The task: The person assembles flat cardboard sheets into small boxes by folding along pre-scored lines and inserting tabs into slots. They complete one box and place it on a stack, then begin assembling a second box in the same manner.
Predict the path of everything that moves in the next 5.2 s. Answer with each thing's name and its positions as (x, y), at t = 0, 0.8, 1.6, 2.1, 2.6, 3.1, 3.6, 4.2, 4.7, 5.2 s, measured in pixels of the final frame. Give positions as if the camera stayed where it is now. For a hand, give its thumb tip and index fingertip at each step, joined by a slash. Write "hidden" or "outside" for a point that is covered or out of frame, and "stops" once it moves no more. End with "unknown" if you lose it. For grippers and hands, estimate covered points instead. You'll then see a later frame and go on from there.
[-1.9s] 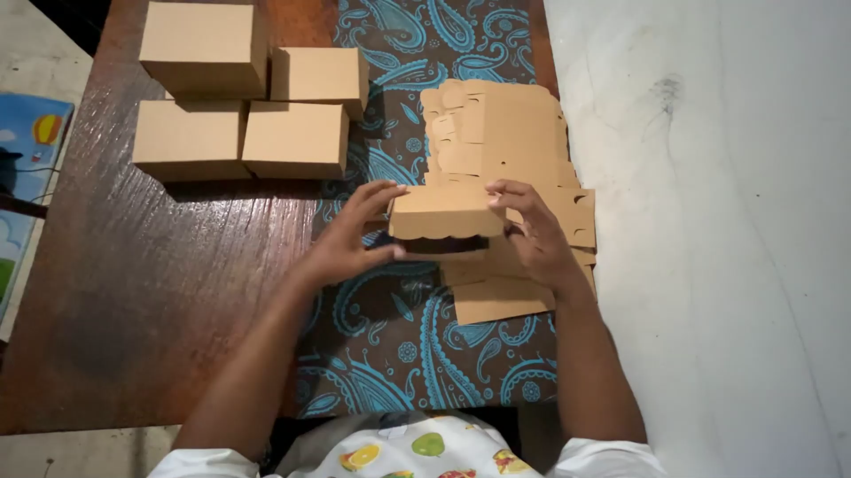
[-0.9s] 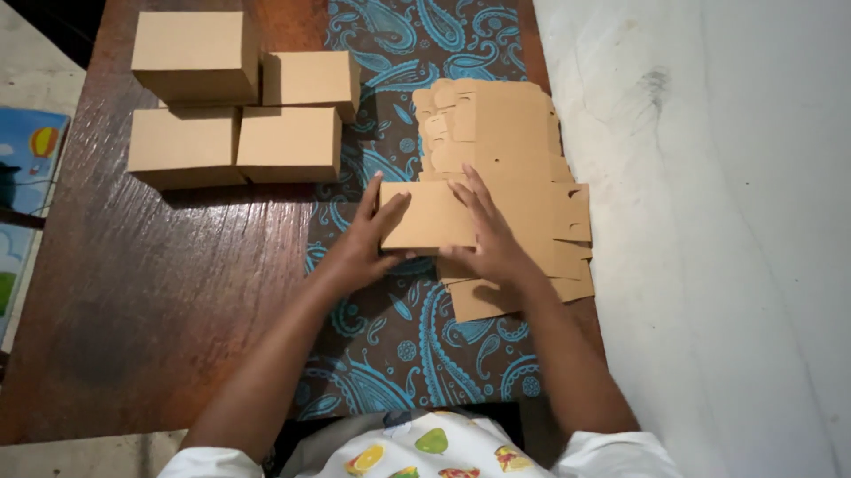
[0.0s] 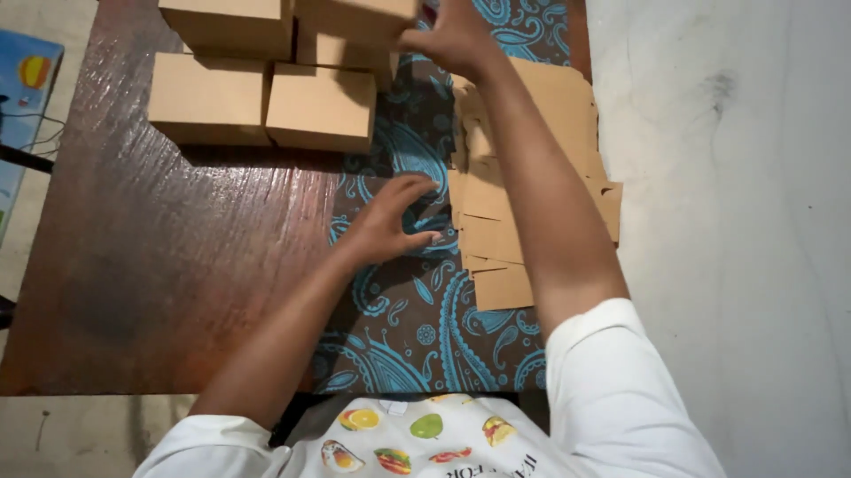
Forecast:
small brown cardboard box: (356, 16) (349, 38) stops
brown cardboard box blank with a small hole: (552, 146) (540, 184) (545, 182) (672, 128) (497, 223) (460, 232) (460, 241) (468, 245) stops
left hand: (439, 237)/(438, 184) (436, 236)/(439, 204) (434, 229)/(438, 205) (437, 227)/(439, 205) (419, 191)/(388, 140) (401, 206)/(413, 164) (456, 218)/(465, 182) (505, 191)/(516, 147) (497, 191)/(515, 145) (511, 197)/(517, 147)
right hand: (393, 45)/(405, 0) (487, 286)/(469, 205) (515, 236)/(533, 230) (739, 161)/(734, 165) (568, 276)/(607, 262) (544, 167)/(561, 154) (502, 159)/(505, 129) (531, 159)/(533, 138) (519, 149)/(524, 138) (511, 149)/(518, 148)

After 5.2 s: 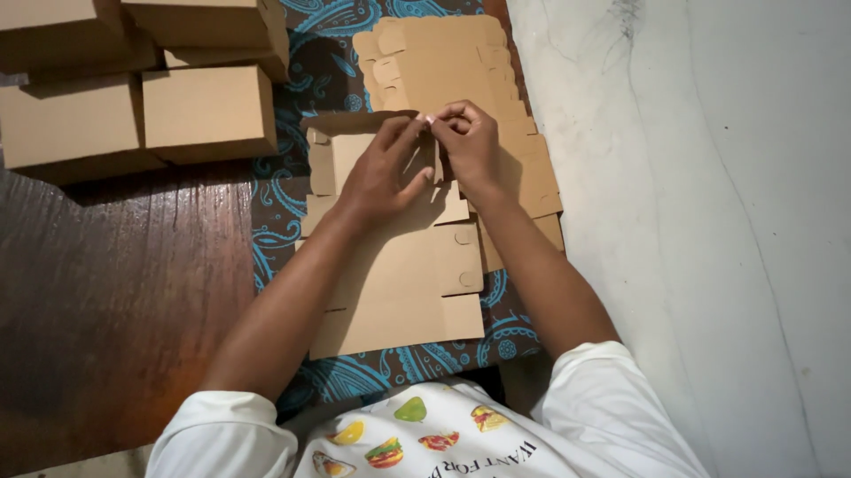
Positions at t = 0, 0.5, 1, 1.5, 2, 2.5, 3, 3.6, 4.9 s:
brown cardboard box blank with a small hole: (396, 234) (399, 232) (396, 226) (403, 222) (407, 235) (404, 243) (405, 244) (407, 244) (405, 214)
left hand: (431, 172)/(426, 118) (412, 166)/(412, 124) (383, 135)/(384, 132) (318, 137)/(317, 122) (335, 143)/(344, 132) (346, 143)/(338, 125) (349, 143)/(336, 129) (348, 148)/(351, 131) (416, 257)/(432, 175)
right hand: (429, 119)/(436, 116) (422, 120)/(432, 114) (431, 131)/(430, 108) (453, 123)/(450, 107) (351, 166)/(341, 119) (359, 153)/(362, 143) (358, 151)/(353, 146) (363, 147)/(356, 136) (442, 216)/(454, 179)

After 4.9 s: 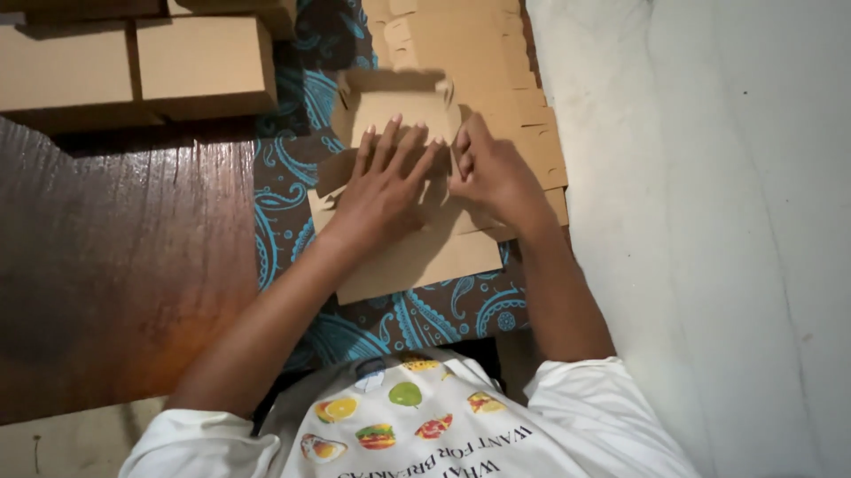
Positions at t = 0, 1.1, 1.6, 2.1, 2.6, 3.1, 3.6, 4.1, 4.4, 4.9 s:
brown cardboard box blank with a small hole: (410, 183) (408, 176) (404, 173) (406, 173) (406, 172) (405, 169) (429, 155) (463, 151) (460, 144) (439, 144)
left hand: (419, 228)/(439, 144) (440, 224)/(463, 170) (440, 220)/(463, 172) (441, 221)/(464, 178) (447, 234)/(465, 176) (433, 212)/(449, 159) (364, 169)/(349, 128) (402, 191)/(400, 164) (376, 164)/(374, 137) (387, 162)/(372, 150)
right hand: (448, 186)/(461, 148) (451, 179)/(465, 153) (474, 188)/(472, 156) (466, 173)/(465, 153) (458, 167)/(458, 148) (451, 169)/(448, 149) (485, 159)/(493, 115) (400, 168)/(402, 158) (416, 159)/(433, 131) (398, 159)/(393, 146)

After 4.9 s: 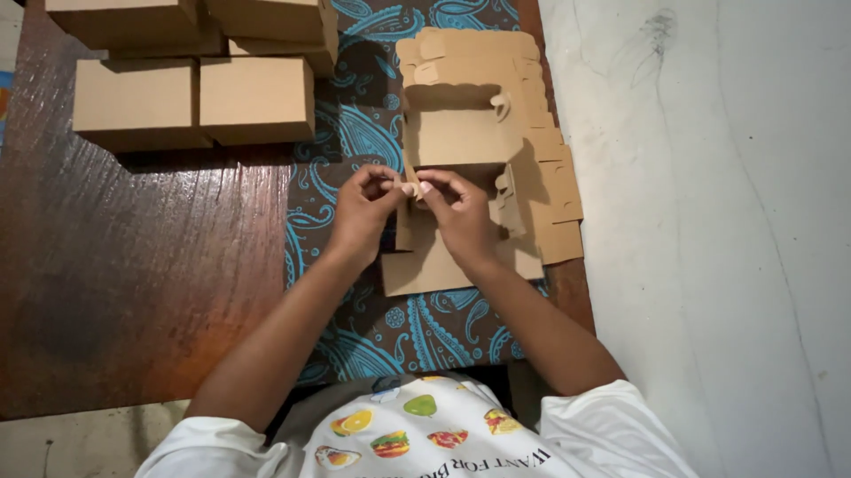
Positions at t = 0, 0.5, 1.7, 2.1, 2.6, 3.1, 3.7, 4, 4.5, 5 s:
brown cardboard box blank with a small hole: (460, 173) (455, 174) (446, 176) (413, 162) (412, 164) (412, 153) (410, 148) stops
left hand: (411, 187)/(398, 176) (403, 191)/(391, 181) (401, 199)/(396, 188) (384, 168)/(385, 161) (454, 239)/(468, 200) (456, 230)/(448, 245) (464, 230)/(464, 220) (465, 228)/(454, 205) (452, 217)/(452, 198) (450, 216)/(450, 196)
right hand: (422, 184)/(418, 173) (405, 192)/(407, 183) (414, 214)/(410, 195) (530, 149)/(529, 148) (481, 185)/(488, 169) (485, 185)/(478, 149) (455, 205)/(450, 173) (458, 199)/(460, 171) (455, 201)/(452, 175) (455, 199)/(469, 159)

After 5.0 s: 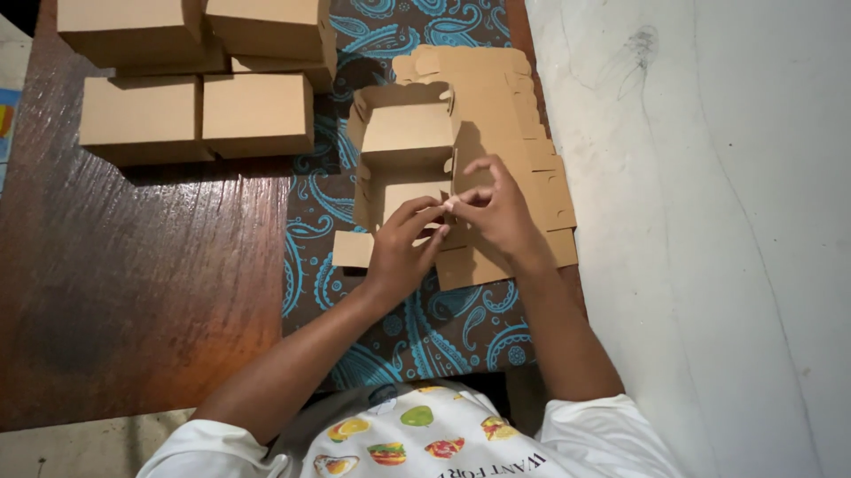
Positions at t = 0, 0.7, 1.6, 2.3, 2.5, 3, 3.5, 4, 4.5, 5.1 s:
brown cardboard box blank with a small hole: (406, 159) (419, 146) (418, 129) (438, 143) (440, 141) (444, 142) (450, 140) (451, 145) (442, 154) (437, 167)
left hand: (446, 226)/(446, 206) (374, 198)/(360, 170) (404, 188)/(402, 190) (415, 198)/(411, 204) (417, 199)/(418, 204) (415, 197)/(415, 202) (403, 198)/(405, 195) (423, 217)/(420, 212) (405, 205)/(401, 215) (391, 210)/(380, 214)
right hand: (451, 209)/(464, 171) (488, 193)/(484, 161) (419, 212)/(406, 203) (414, 210)/(412, 195) (413, 212)/(412, 202) (417, 208)/(422, 200) (435, 201)/(427, 191) (437, 212)/(421, 188) (415, 234)/(407, 191) (504, 150)/(511, 131)

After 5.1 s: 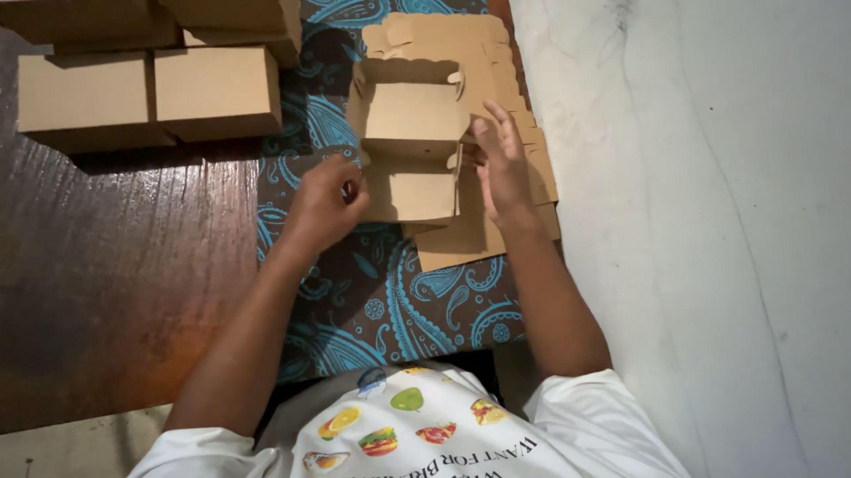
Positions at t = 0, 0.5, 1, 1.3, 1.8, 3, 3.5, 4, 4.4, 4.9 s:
brown cardboard box blank with a small hole: (411, 143) (409, 138) (400, 147) (398, 155) (400, 153) (407, 155) (406, 159) (398, 136) (402, 131) (79, 68)
left hand: (365, 190)/(354, 196) (357, 173)/(348, 177) (358, 166)/(349, 154) (365, 177)/(336, 135) (371, 185)/(355, 123) (360, 188)/(360, 140) (385, 210)/(367, 143) (369, 176)/(365, 134) (399, 171)/(416, 149) (132, 92)/(72, 88)
right hand: (480, 123)/(488, 102) (461, 145)/(479, 96) (451, 151)/(459, 103) (451, 177)/(438, 128) (462, 174)/(435, 140) (459, 190)/(439, 153) (449, 205)/(441, 171) (428, 216)/(434, 137) (441, 173)/(438, 129) (438, 171)/(498, 116)

